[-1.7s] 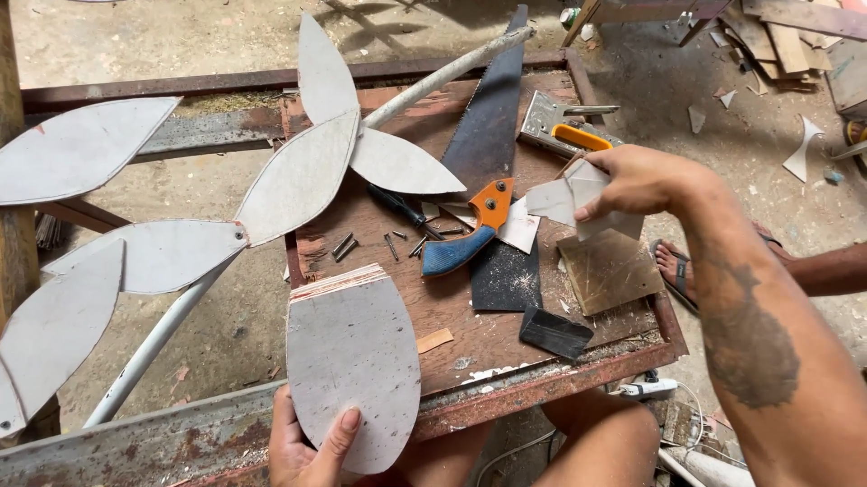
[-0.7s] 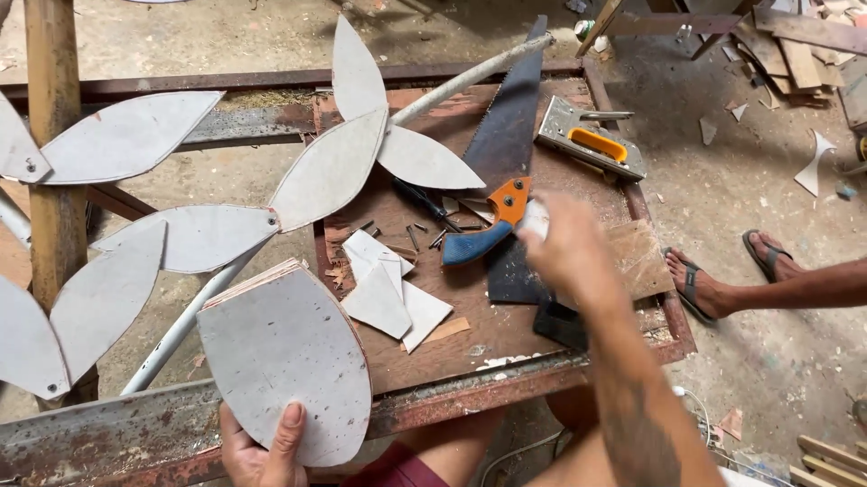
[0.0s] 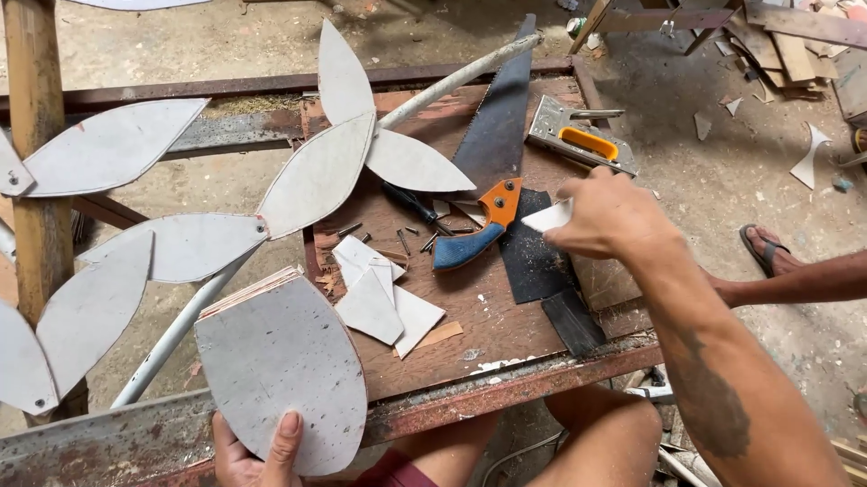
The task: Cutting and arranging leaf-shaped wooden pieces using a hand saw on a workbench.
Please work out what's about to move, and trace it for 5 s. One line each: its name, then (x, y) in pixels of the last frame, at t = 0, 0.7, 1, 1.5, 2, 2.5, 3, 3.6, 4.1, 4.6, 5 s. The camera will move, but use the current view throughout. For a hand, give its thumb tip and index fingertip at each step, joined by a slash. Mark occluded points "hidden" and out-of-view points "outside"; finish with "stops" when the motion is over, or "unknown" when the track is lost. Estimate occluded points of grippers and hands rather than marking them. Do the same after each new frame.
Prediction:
stack of leaf-shaped plywood pieces: (283, 369) (276, 371) (270, 374) (269, 374) (276, 366) (276, 373) (277, 367) (361, 343) (534, 308) (505, 334) (528, 385)
small white plywood offcut: (547, 218) (387, 261) stops
folded black sandpaper: (573, 323) (553, 320) (547, 318) (361, 295) stops
square brown plywood piece: (604, 281) (604, 281) (604, 281) (604, 281) (616, 265) (682, 268) (574, 295) (611, 267) (609, 276) stops
left hand: (290, 407)/(250, 393) (286, 412)/(242, 393) (280, 417)/(235, 392) (279, 415)/(234, 393) (288, 404)/(243, 391) (286, 414)/(243, 394) (286, 408)/(245, 385) (365, 400)/(324, 363) (519, 334)/(488, 272) (505, 367)/(456, 293) outside/(506, 379)
right hand: (558, 229)/(560, 208) (519, 281)/(554, 248) (541, 327)/(549, 300) (395, 311)/(423, 248) (584, 292)/(640, 244) (677, 296)/(672, 259) (577, 326)/(581, 267) (584, 292)/(625, 261) (554, 337)/(557, 298) (540, 360)/(548, 330) (534, 445)/(517, 338)

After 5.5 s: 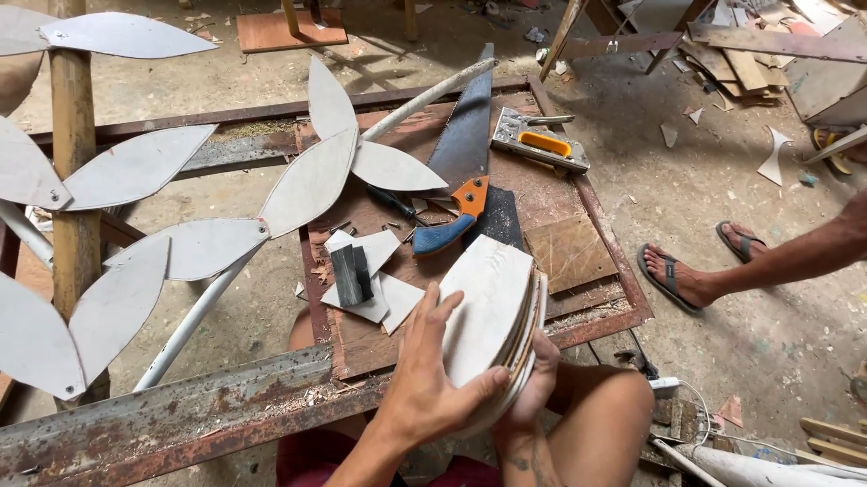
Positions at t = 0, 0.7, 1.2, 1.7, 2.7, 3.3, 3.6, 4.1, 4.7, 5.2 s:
stack of leaf-shaped plywood pieces: (490, 322) (438, 314) (445, 305) (439, 299) (373, 285) (384, 274) stops
white leaf-shaped plywood piece: hidden hidden hidden (482, 316) (559, 350) (540, 352) (546, 341) (606, 320) (611, 276) (608, 278)
white leaf-shaped plywood piece: hidden hidden hidden (465, 324) (553, 344) (531, 348) (539, 335) (495, 333) (489, 332) (498, 322)
left hand: (503, 373)/(462, 292) (426, 340)/(419, 282) (448, 348)/(428, 286) (439, 344)/(427, 283) (368, 302)/(315, 277) (517, 358)/(494, 331) (511, 340)/(499, 320) (473, 328)/(457, 305) (467, 326)/(453, 296) (476, 325)/(461, 297)
right hand: (538, 330)/(488, 291) (451, 286)/(444, 277) (450, 297)/(459, 283) (474, 293)/(462, 302) (619, 338)/(571, 301) (594, 350)/(549, 323) (592, 340)/(558, 318) (650, 329)/(637, 303) (554, 304)/(574, 275) (563, 307)/(605, 243)

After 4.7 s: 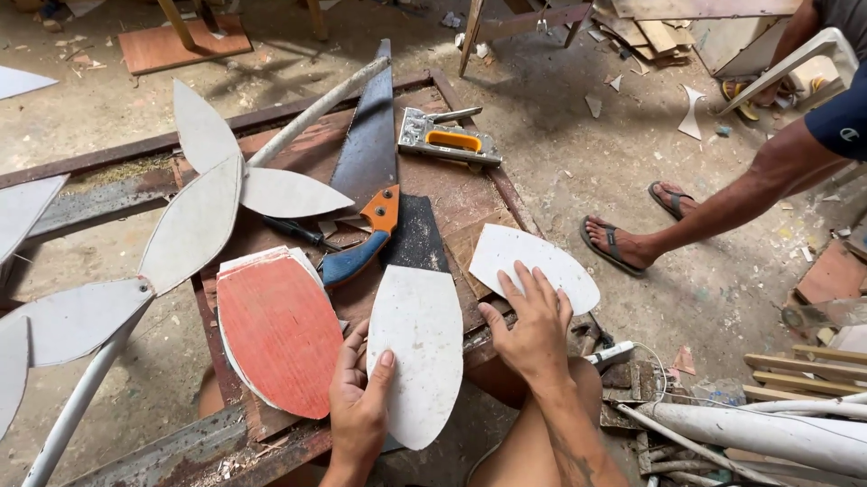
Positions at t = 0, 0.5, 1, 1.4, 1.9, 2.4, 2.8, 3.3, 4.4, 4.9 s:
white leaf-shaped plywood piece: (535, 269) (534, 271) (552, 275) (553, 275) (552, 282) (540, 299) (524, 308) (484, 358) (463, 353) (449, 344)
white leaf-shaped plywood piece: (415, 354) (421, 343) (456, 208) (454, 216) (465, 213) (464, 210) (468, 203) (472, 219) (488, 228) (507, 235)
left hand: (388, 355)/(373, 321) (395, 353)/(379, 323) (439, 234)/(446, 244) (429, 243)/(438, 250) (435, 242)/(472, 243) (504, 259)/(497, 230) (483, 258)/(491, 235) (461, 284)/(482, 273) (459, 305)/(446, 258) (462, 325)/(448, 282)
right hand: (483, 309)/(500, 273) (494, 310)/(527, 235) (503, 307)/(536, 242) (502, 298)/(534, 239) (503, 296)/(524, 242) (488, 293)/(516, 250) (470, 287)/(513, 253) (478, 302)/(498, 281) (502, 282)/(507, 263) (497, 285)/(508, 274)

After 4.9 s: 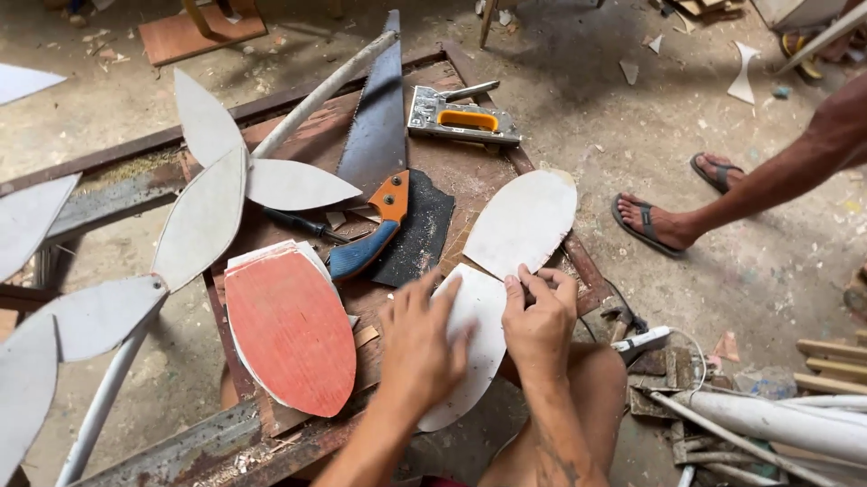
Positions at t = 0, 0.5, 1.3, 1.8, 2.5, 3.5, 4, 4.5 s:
white leaf-shaped plywood piece: (458, 345) (461, 332) (457, 331) (459, 338) (457, 339) (465, 334) (455, 327) (447, 328)
left hand: (471, 325)/(456, 279) (498, 383)/(472, 310) (493, 381)/(473, 308) (460, 279)/(474, 264) (471, 274)/(479, 265) (496, 334)/(467, 277) (475, 380)/(474, 304) (410, 321)/(402, 270)

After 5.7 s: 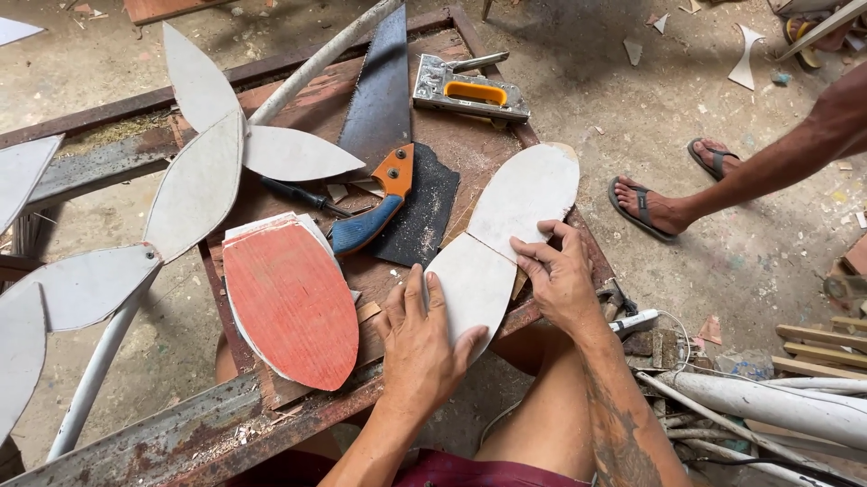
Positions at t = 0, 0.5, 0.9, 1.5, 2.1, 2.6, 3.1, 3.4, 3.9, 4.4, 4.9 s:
white leaf-shaped plywood piece: (463, 300) (456, 294) (452, 281) (458, 286) (452, 305) (447, 254) (472, 258) (449, 215) (498, 218) (550, 210) (546, 216)
white leaf-shaped plywood piece: (526, 203) (529, 204) (534, 205) (533, 200) (545, 200) (557, 197) (608, 180) (520, 197) (400, 241) (371, 263) (402, 267)
left hand: (484, 329)/(431, 275) (485, 331)/(431, 261) (475, 329)/(428, 254) (492, 334)/(435, 257) (431, 262)/(424, 230) (411, 259)/(382, 223) (434, 258)/(391, 213) (436, 275)/(415, 242) (391, 279)/(388, 258) (388, 297)/(385, 278) (401, 296)/(399, 277)
right hand: (520, 260)/(513, 245) (519, 259)/(510, 242) (498, 287)/(511, 243) (512, 245)/(551, 219) (558, 239)/(580, 222) (571, 240)/(584, 225) (617, 222)/(629, 208) (558, 244)/(554, 210) (536, 231)/(587, 209) (618, 209)/(634, 192) (612, 195)/(620, 181)

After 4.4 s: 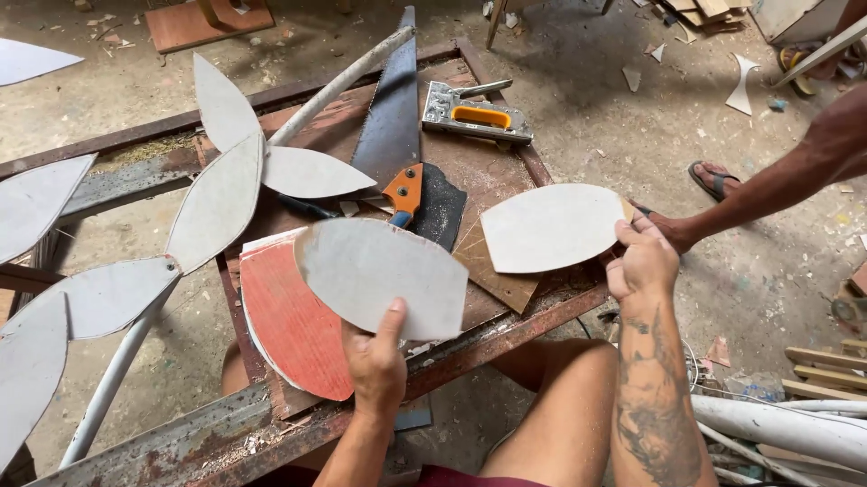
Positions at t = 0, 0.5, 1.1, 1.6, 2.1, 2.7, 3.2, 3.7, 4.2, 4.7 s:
white leaf-shaped plywood piece: (555, 229) (551, 235) (543, 238) (544, 238) (548, 229) (543, 220) (536, 218) (538, 221) (551, 219) (551, 212)
white leaf-shaped plywood piece: (383, 277) (413, 282) (460, 309) (452, 304) (450, 307) (456, 302) (455, 307) (455, 309) (457, 302) (450, 300)
left hand: (399, 310)/(396, 292) (412, 308)/(410, 291) (450, 331)/(455, 311) (433, 345)/(440, 301) (423, 312)/(411, 270) (431, 304)/(421, 267) (437, 305)/(420, 272) (448, 297)/(432, 267) (461, 270)/(462, 239) (458, 262)/(463, 229)
right hand: (621, 229)/(636, 212) (615, 216)/(622, 203) (608, 221)/(616, 212) (595, 222)/(629, 206) (585, 219)/(633, 195) (528, 220)/(542, 201) (514, 267)/(507, 237) (515, 280)/(512, 248) (516, 280)/(513, 251) (521, 309)/(510, 253)

